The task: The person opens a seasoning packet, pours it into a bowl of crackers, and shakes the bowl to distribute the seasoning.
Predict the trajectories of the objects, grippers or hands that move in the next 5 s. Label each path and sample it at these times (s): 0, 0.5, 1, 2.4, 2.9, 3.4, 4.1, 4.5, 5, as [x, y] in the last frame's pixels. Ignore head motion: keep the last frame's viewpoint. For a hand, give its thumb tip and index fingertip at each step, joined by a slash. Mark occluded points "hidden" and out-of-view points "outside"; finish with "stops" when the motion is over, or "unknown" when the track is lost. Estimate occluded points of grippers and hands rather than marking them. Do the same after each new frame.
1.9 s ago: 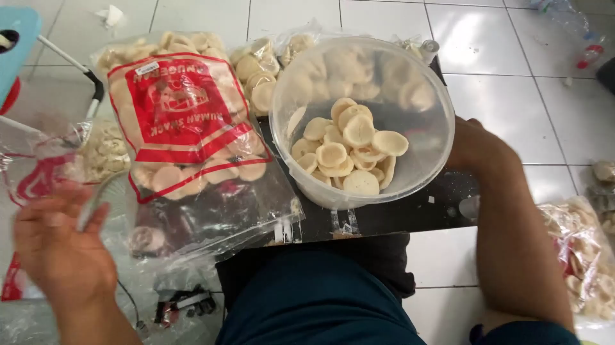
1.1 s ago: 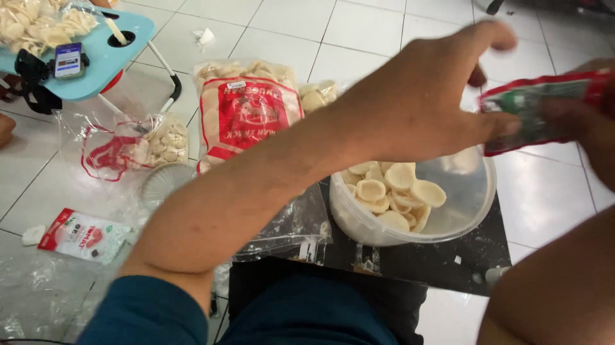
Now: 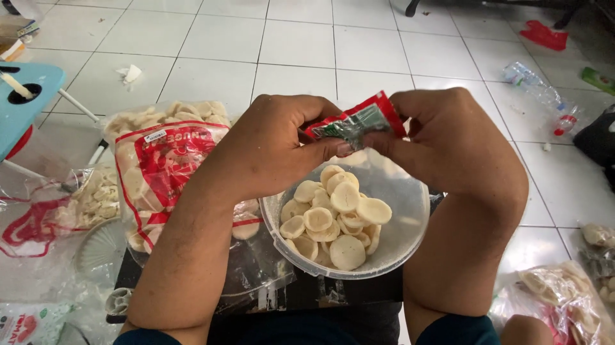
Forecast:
red and green seasoning packet: [357, 125] [356, 156] [348, 144] [350, 175] [348, 140] [337, 160] [349, 150] [347, 180] [339, 160]
left hand: [347, 148]/[348, 132] [351, 176]/[354, 162] [342, 171]/[345, 159] [342, 189]/[318, 182] [335, 152]/[334, 144] [319, 176]/[313, 180] [336, 169]/[322, 168] [339, 193]/[322, 192] [328, 181]/[311, 181]
right hand: [367, 150]/[389, 152] [368, 183]/[393, 177] [364, 173]/[379, 172] [369, 183]/[380, 170] [365, 156]/[371, 140] [350, 184]/[354, 176] [361, 165]/[370, 156] [360, 194]/[381, 185] [355, 185]/[372, 178]

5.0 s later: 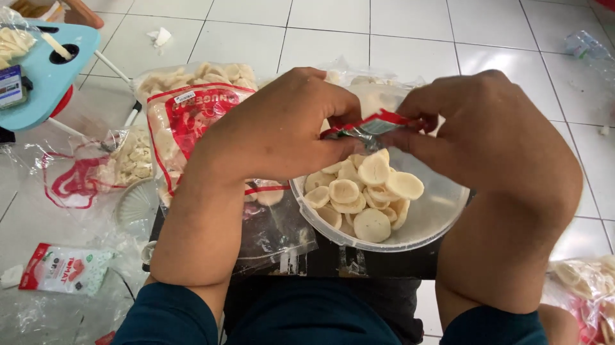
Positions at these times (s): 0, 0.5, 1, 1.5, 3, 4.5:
red and green seasoning packet: [375, 127] [417, 130] [361, 138] [408, 117] [402, 114] [352, 152]
left hand: [361, 149]/[343, 148] [402, 143]/[385, 145] [342, 153]/[333, 152] [398, 132]/[387, 129] [389, 127]/[384, 122] [342, 170]/[323, 163]
right hand: [390, 155]/[408, 149] [427, 140]/[444, 146] [375, 164]/[392, 158] [429, 137]/[448, 137] [420, 142]/[427, 138] [376, 173]/[377, 162]

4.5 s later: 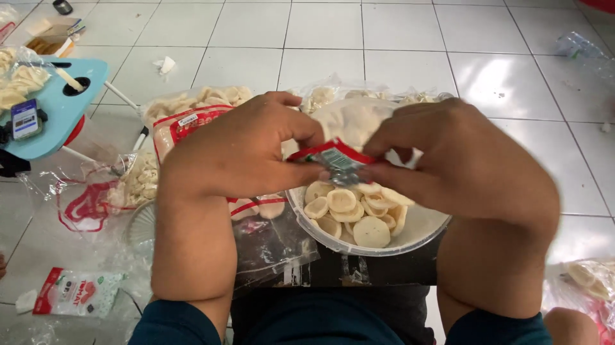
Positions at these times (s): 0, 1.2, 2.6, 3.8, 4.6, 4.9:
red and green seasoning packet: [336, 160] [375, 165] [356, 153] [377, 160] [333, 150] [363, 135]
left hand: [329, 177]/[311, 171] [367, 170]/[350, 165] [351, 165]/[335, 162] [366, 173]/[354, 169] [323, 163]/[304, 166] [363, 152]/[358, 151]
right hand: [359, 178]/[360, 168] [396, 164]/[399, 159] [379, 154]/[382, 146] [398, 176]/[407, 174] [352, 171]/[356, 167] [390, 169]/[400, 159]

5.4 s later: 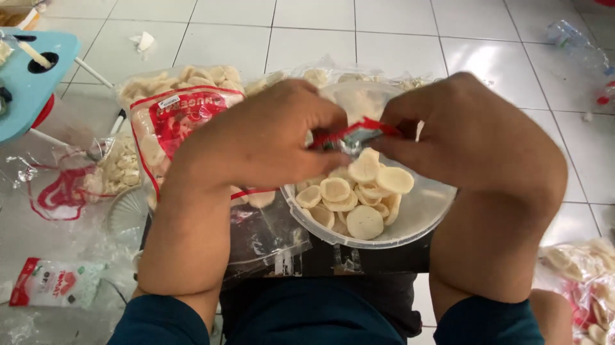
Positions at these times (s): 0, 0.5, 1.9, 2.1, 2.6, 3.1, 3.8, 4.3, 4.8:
red and green seasoning packet: [356, 137] [369, 107] [382, 71] [369, 81] [376, 77] [359, 126] [353, 145] [346, 113] [359, 124]
left hand: [348, 160]/[320, 159] [357, 138]/[354, 123] [367, 94]/[355, 94] [369, 109]/[368, 88] [378, 109]/[385, 82] [354, 151]/[353, 149] [342, 166]/[331, 170] [328, 131]/[312, 133] [339, 148]/[334, 148]
right hand: [382, 157]/[388, 163] [375, 138]/[400, 138] [395, 106]/[399, 74] [391, 97]/[398, 76] [392, 99]/[410, 60] [379, 147]/[378, 136] [364, 172]/[405, 167] [365, 133]/[389, 125] [379, 150]/[375, 140]

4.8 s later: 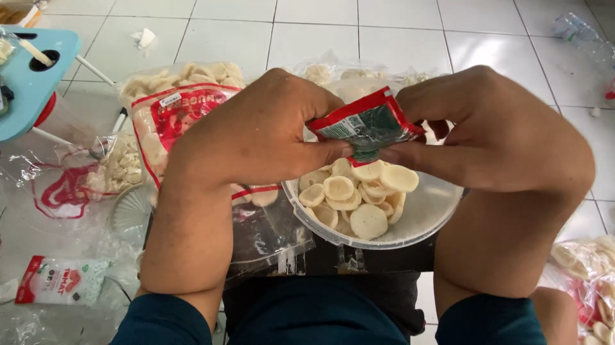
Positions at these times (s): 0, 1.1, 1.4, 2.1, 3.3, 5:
red and green seasoning packet: [365, 126] [371, 133] [374, 138] [374, 126] [383, 110] [385, 115]
left hand: [345, 151]/[340, 150] [356, 144]/[342, 146] [364, 150]/[342, 150] [364, 134]/[360, 130] [325, 71]/[330, 46] unknown
right hand: [386, 153]/[382, 142] [399, 148]/[397, 148] [409, 147]/[406, 146] [397, 120]/[404, 117] [385, 120]/[410, 117] [379, 126]/[391, 117]

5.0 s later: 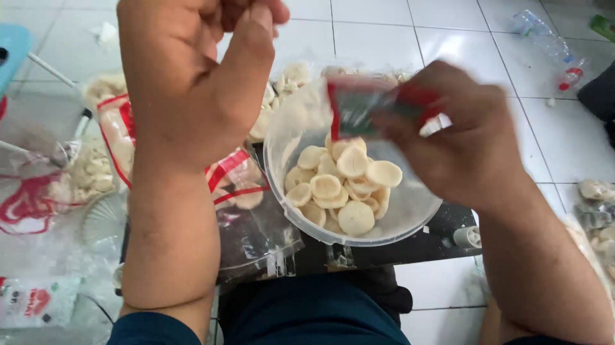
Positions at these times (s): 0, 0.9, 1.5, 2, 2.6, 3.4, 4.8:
red and green seasoning packet: [377, 107] [362, 138] [441, 163] [417, 89] [405, 113] [391, 127] [376, 137]
right hand: [372, 118]/[382, 109] [348, 156]/[351, 151] [430, 166]/[456, 170] [410, 97]/[416, 94] [417, 159]/[434, 121] [404, 139]/[408, 126] [372, 160]/[388, 142]

